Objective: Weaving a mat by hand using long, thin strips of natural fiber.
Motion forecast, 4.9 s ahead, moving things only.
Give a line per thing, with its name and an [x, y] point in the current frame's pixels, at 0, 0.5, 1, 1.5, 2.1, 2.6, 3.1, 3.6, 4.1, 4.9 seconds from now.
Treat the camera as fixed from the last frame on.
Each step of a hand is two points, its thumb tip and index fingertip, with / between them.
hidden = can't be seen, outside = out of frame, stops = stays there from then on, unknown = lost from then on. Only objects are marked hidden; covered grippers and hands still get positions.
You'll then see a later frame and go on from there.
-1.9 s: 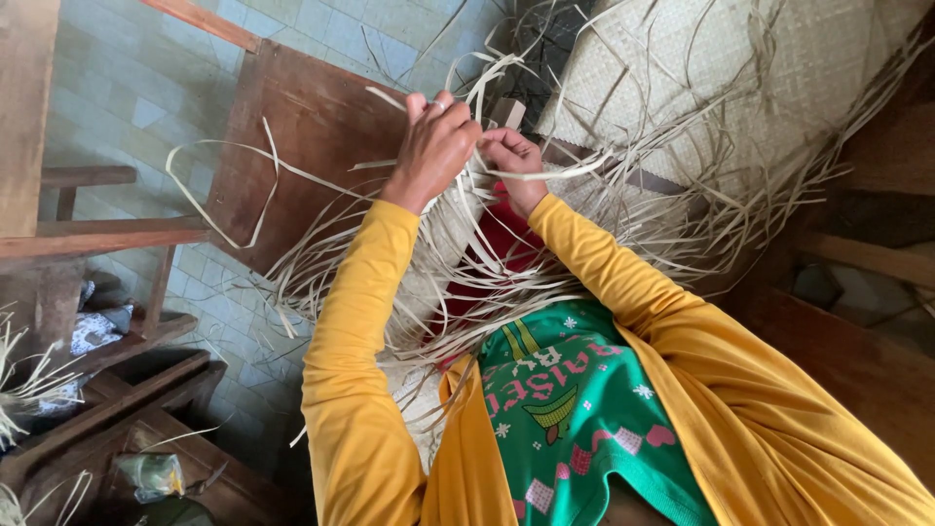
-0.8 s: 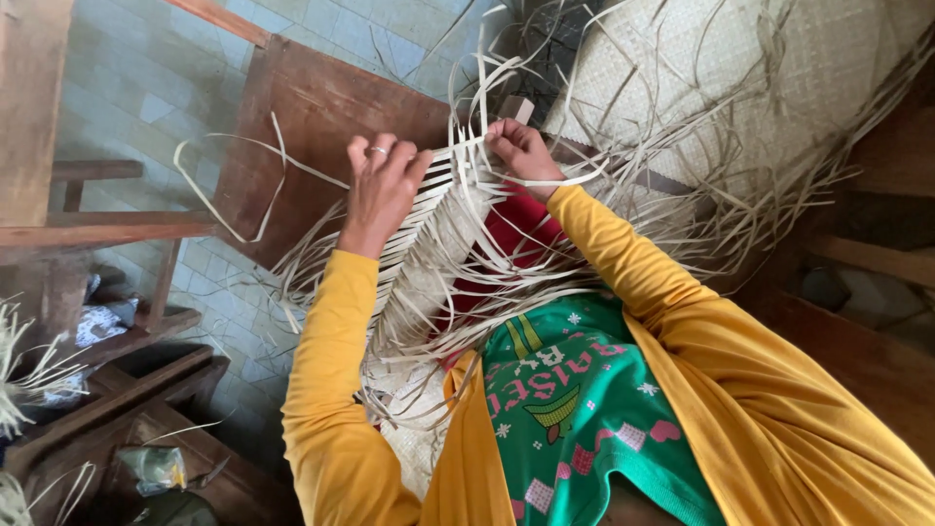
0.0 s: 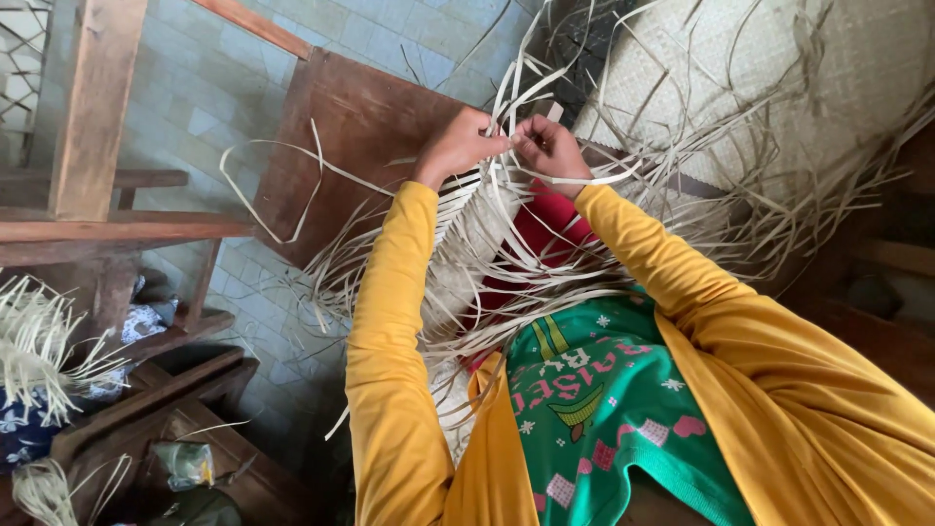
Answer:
left hand: [507, 151]/[483, 152] [506, 143]/[490, 145] [507, 145]/[488, 149] [508, 140]/[491, 152] [496, 140]/[497, 146] [484, 146]/[476, 152] [466, 153]/[460, 154] [479, 141]/[462, 144] [472, 142]/[473, 150] [460, 136]/[465, 150]
right hand: [511, 136]/[512, 137] [508, 136]/[511, 137] [503, 160]/[504, 161] [512, 161]/[512, 159] [536, 95]/[523, 92] [504, 132]/[504, 135] [490, 139]/[504, 144] [488, 133]/[501, 139] [490, 138]/[502, 143] [465, 131]/[469, 128]

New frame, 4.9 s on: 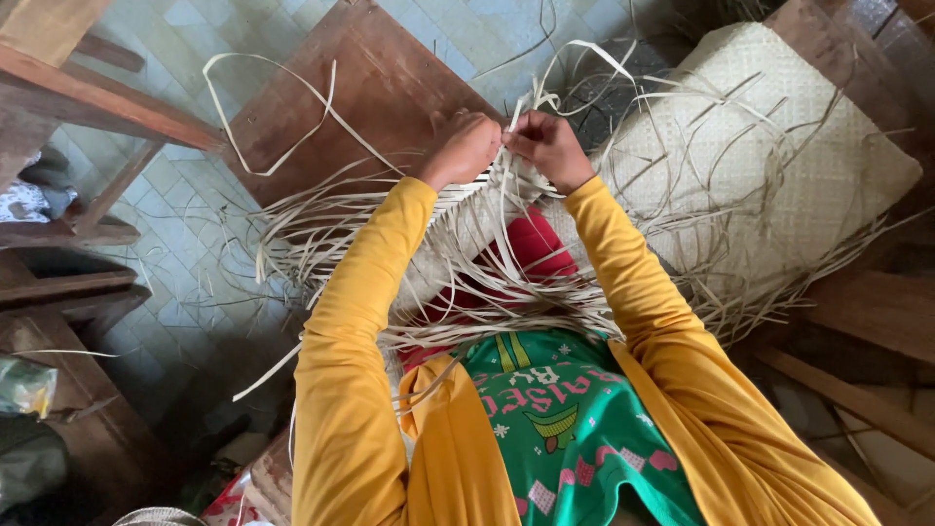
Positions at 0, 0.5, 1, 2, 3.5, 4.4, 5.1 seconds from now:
left hand: [493, 143]/[492, 157] [494, 149]/[493, 161] [500, 144]/[498, 155] [500, 158]/[491, 169] [504, 147]/[496, 164] [507, 152]/[509, 162] [515, 150]/[501, 161]
right hand: [501, 140]/[504, 139] [502, 171]/[501, 166] [566, 134]/[567, 140] [561, 91]/[565, 128] [518, 133]/[538, 129] [525, 178]/[531, 175] [524, 177]/[519, 177]

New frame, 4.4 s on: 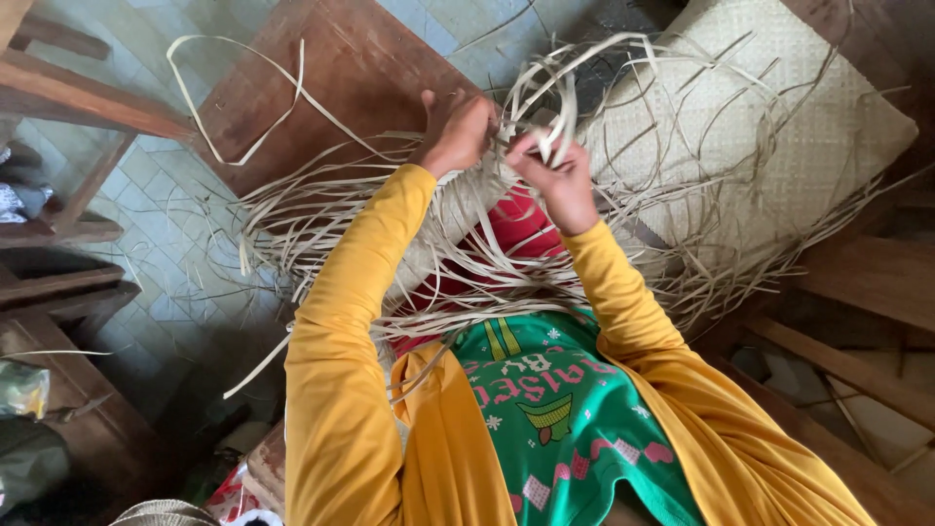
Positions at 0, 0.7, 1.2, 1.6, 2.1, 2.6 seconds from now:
left hand: [489, 127]/[492, 138] [497, 124]/[483, 137] [495, 132]/[483, 141] [500, 130]/[482, 141] [497, 128]/[482, 140] [509, 127]/[489, 137]
right hand: [507, 155]/[513, 152] [508, 153]/[502, 153] [529, 102]/[526, 104] [511, 124]/[507, 126] [513, 141]/[515, 135] [504, 147]/[509, 150]

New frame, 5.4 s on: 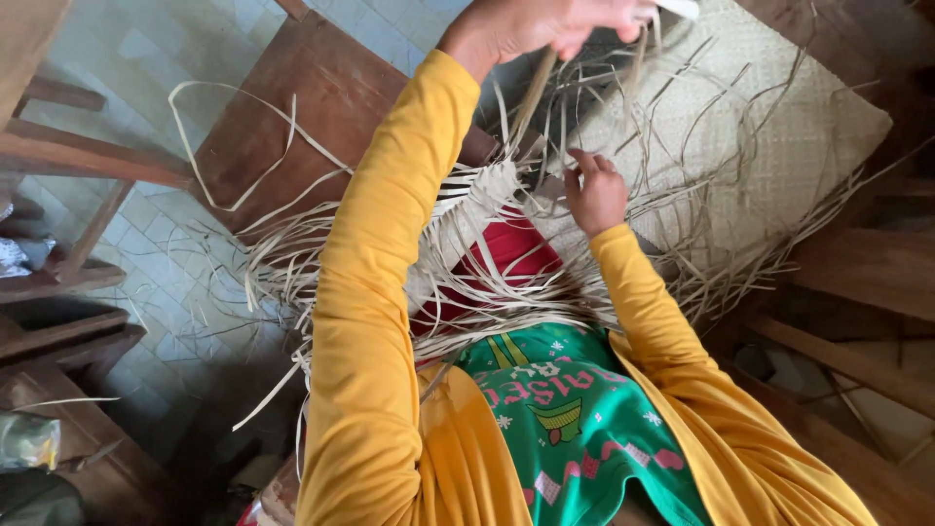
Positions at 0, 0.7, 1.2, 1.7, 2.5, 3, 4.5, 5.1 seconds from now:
partly woven fiber mat with loose strips: hidden hidden [446, 240] [436, 237] [409, 252] [440, 243] [440, 240] [448, 232]
right hand: [567, 172]/[568, 146] [798, 49]/[770, 33] [522, 112]/[518, 108] [518, 164]/[503, 172] [495, 161]/[484, 154] [487, 158]/[494, 154] [532, 175]/[548, 162] [547, 121]/[537, 126]

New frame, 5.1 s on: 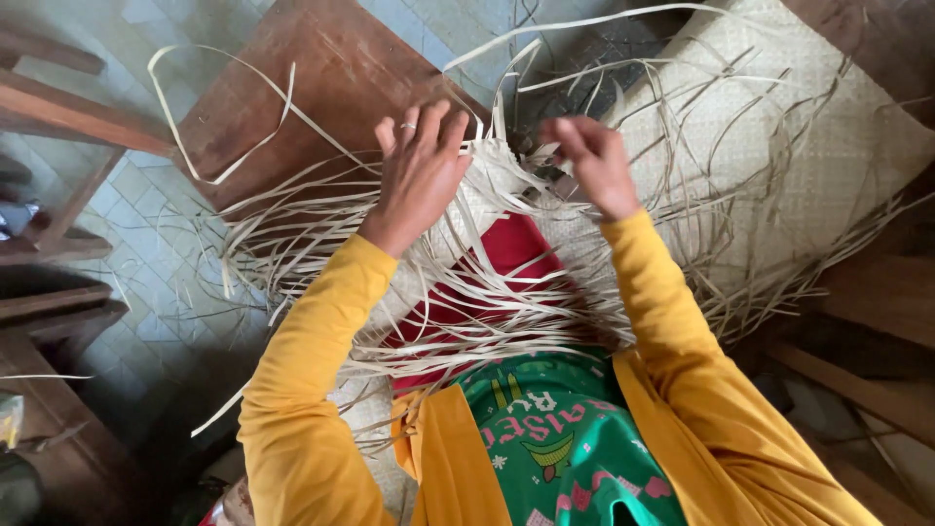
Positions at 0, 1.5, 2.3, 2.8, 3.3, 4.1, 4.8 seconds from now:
partly woven fiber mat with loose strips: [441, 240] [433, 246] [418, 249] [423, 245] [421, 247] stops
left hand: [467, 156]/[464, 121] [496, 94]/[513, 91] [517, 145]/[518, 142] [521, 131]/[514, 134] [510, 127]/[502, 136] [502, 127]/[502, 132] [491, 153]/[489, 159]
right hand: [561, 126]/[549, 131] [502, 156]/[503, 157] [507, 159]/[510, 164] [505, 158]/[512, 170] [511, 160]/[514, 155] [515, 150]/[520, 150] [512, 157]/[509, 153]

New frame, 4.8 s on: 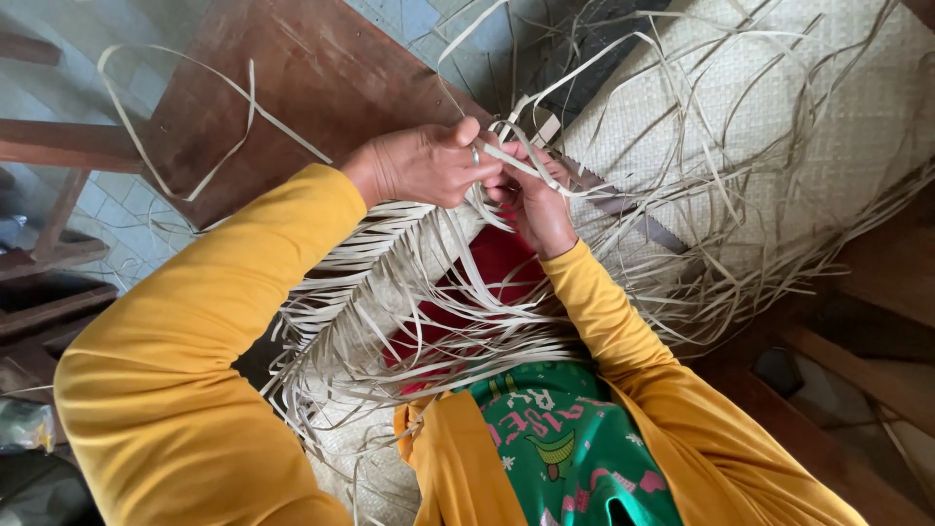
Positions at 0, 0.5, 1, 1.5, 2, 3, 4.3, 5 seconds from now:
partly woven fiber mat with loose strips: [405, 272] [403, 273] [403, 272] [402, 272] [404, 266] [415, 258] stops
left hand: [476, 164]/[474, 167] [474, 161]/[472, 163] [471, 164]/[468, 162] [468, 166]/[471, 161] [105, 72]/[99, 45] [487, 153]/[467, 155] [493, 143]/[467, 152] [485, 149]/[465, 157]
right hand: [501, 158]/[498, 152] [506, 150]/[494, 149] [501, 146]/[496, 150] [493, 148]/[490, 149] [505, 158]/[501, 153] [495, 144]/[497, 149] [489, 176]/[493, 176] [569, 24]/[573, 44]

